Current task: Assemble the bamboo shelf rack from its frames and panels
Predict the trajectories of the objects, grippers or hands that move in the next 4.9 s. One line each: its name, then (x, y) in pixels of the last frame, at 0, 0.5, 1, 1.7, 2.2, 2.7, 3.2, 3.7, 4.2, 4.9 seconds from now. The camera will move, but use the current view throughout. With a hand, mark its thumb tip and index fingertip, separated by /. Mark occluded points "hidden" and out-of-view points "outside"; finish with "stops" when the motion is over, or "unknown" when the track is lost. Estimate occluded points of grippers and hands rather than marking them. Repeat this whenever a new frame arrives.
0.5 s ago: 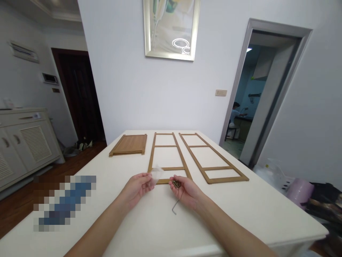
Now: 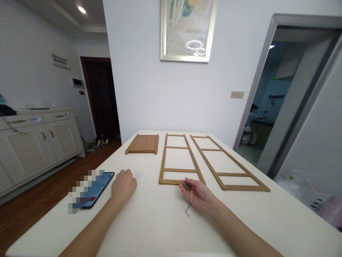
small clear plastic bag: (137, 176) (126, 176) (123, 178) (127, 178) stops
bunch of brass screws: (187, 186) hidden hidden hidden (127, 177) (127, 176) stops
left hand: (132, 177)/(130, 177) (132, 184)/(127, 176) (130, 188)/(127, 184) (130, 188)/(131, 184) (131, 188)/(131, 183) (131, 188)/(131, 182) (131, 189)/(130, 183) (164, 184)/(165, 177) (171, 184)/(170, 178) (169, 185)/(165, 185)
right hand: (185, 179)/(185, 179) (154, 170)/(153, 169) (124, 166)/(126, 168) (134, 175)/(130, 174) (132, 175)/(128, 173) (131, 178)/(127, 172) (137, 170)/(135, 169) (230, 170)/(232, 165) (262, 185)/(254, 179) (195, 211)/(190, 217)

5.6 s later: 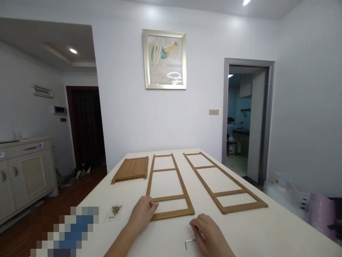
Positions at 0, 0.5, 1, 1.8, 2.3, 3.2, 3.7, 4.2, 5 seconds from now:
slatted bamboo shelf panel: (132, 168) (132, 168) (132, 168) (132, 167) (137, 168) (170, 165) (166, 165) (164, 166) (165, 167)
left hand: (155, 201)/(152, 208) (152, 201)/(152, 204) (152, 202)/(153, 204) (149, 203)/(152, 200) (146, 202)/(149, 198) (151, 189)/(151, 185) (148, 195)/(148, 189) (145, 198)/(147, 192) (146, 199)/(147, 194)
right hand: (196, 225)/(190, 229) (196, 223)/(190, 225) (189, 213)/(184, 214) (140, 174)/(143, 171) (148, 162)/(147, 164) (189, 183)/(189, 182) (183, 186)/(186, 189) (182, 189)/(183, 190) (182, 192)/(184, 192)

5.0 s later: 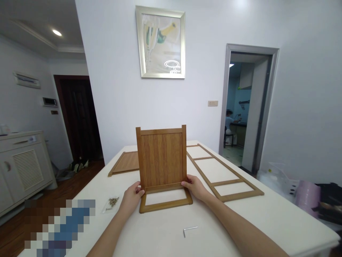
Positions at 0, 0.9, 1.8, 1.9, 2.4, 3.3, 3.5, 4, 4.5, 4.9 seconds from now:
slatted bamboo shelf panel: (163, 158) (163, 159) (168, 202) (168, 203) (162, 153) (163, 157) (163, 153) (161, 157) (153, 152) (163, 156)
left hand: (144, 190)/(145, 185) (147, 187)/(146, 188) (142, 187)/(146, 180) (143, 188)/(146, 180) (146, 183)/(145, 187) (147, 185)/(145, 189) (147, 182)/(146, 185) (138, 176)/(136, 178) (140, 179)/(139, 180) (148, 183)/(147, 182)
right hand: (181, 183)/(183, 183) (183, 185)/(185, 184) (187, 185)/(183, 176) (188, 186)/(183, 176) (185, 177)/(187, 179) (185, 181)/(187, 182) (185, 179)/(185, 176) (190, 173)/(188, 162) (188, 174)/(186, 169) (184, 177)/(183, 174)

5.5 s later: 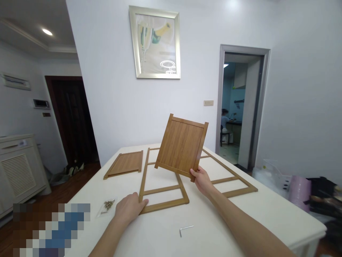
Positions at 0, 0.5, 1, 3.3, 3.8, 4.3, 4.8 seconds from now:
bamboo ladder frame: (159, 165) (159, 163) (154, 153) hidden (152, 143) (149, 147) (150, 155)
bamboo ladder frame: (204, 156) (204, 156) (204, 156) (211, 155) (220, 156) stops
slatted bamboo shelf panel: (182, 146) (183, 146) (189, 148) hidden (168, 166) (178, 166) (179, 169)
left hand: (145, 197)/(138, 203) (144, 193)/(140, 193) (131, 174)/(124, 173) unknown
right hand: (190, 169)/(190, 165) (192, 169)/(193, 166) (193, 170)/(195, 167) (218, 181)/(217, 185) (199, 170)/(201, 158) (202, 162)/(200, 157) (204, 164)/(203, 160)

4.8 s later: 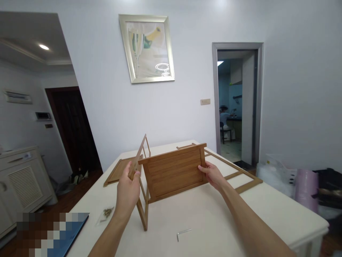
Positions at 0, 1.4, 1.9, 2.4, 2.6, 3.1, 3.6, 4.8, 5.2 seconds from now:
slatted bamboo shelf panel: (175, 172) (179, 175) (180, 175) (184, 174) (182, 174) (181, 175) (187, 172) (187, 190) (188, 189)
right hand: (198, 166)/(198, 161) (202, 169)/(201, 168) (202, 169)/(201, 166) (202, 169)/(202, 166) (202, 169)/(201, 167) (202, 169)/(202, 168) (208, 166)/(210, 167) (205, 178)/(209, 179) (208, 178)/(212, 179)

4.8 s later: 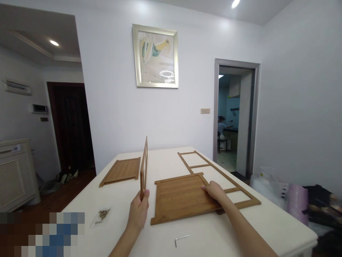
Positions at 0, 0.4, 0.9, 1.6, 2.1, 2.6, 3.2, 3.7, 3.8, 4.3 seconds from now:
single brass screw: hidden hidden hidden hidden hidden (116, 187) (135, 165) stops
left hand: (148, 189)/(146, 201) (149, 189)/(146, 201) (146, 188)/(148, 193) (105, 206)/(102, 212) (99, 213)/(101, 215) (118, 185)/(118, 188) (136, 164)/(136, 162) stops
right hand: (203, 186)/(207, 186) (206, 185)/(210, 186) (142, 221)/(140, 210) (138, 216)/(138, 214) (138, 216)/(138, 214) (138, 215)/(138, 213) (138, 217)/(138, 214) stops

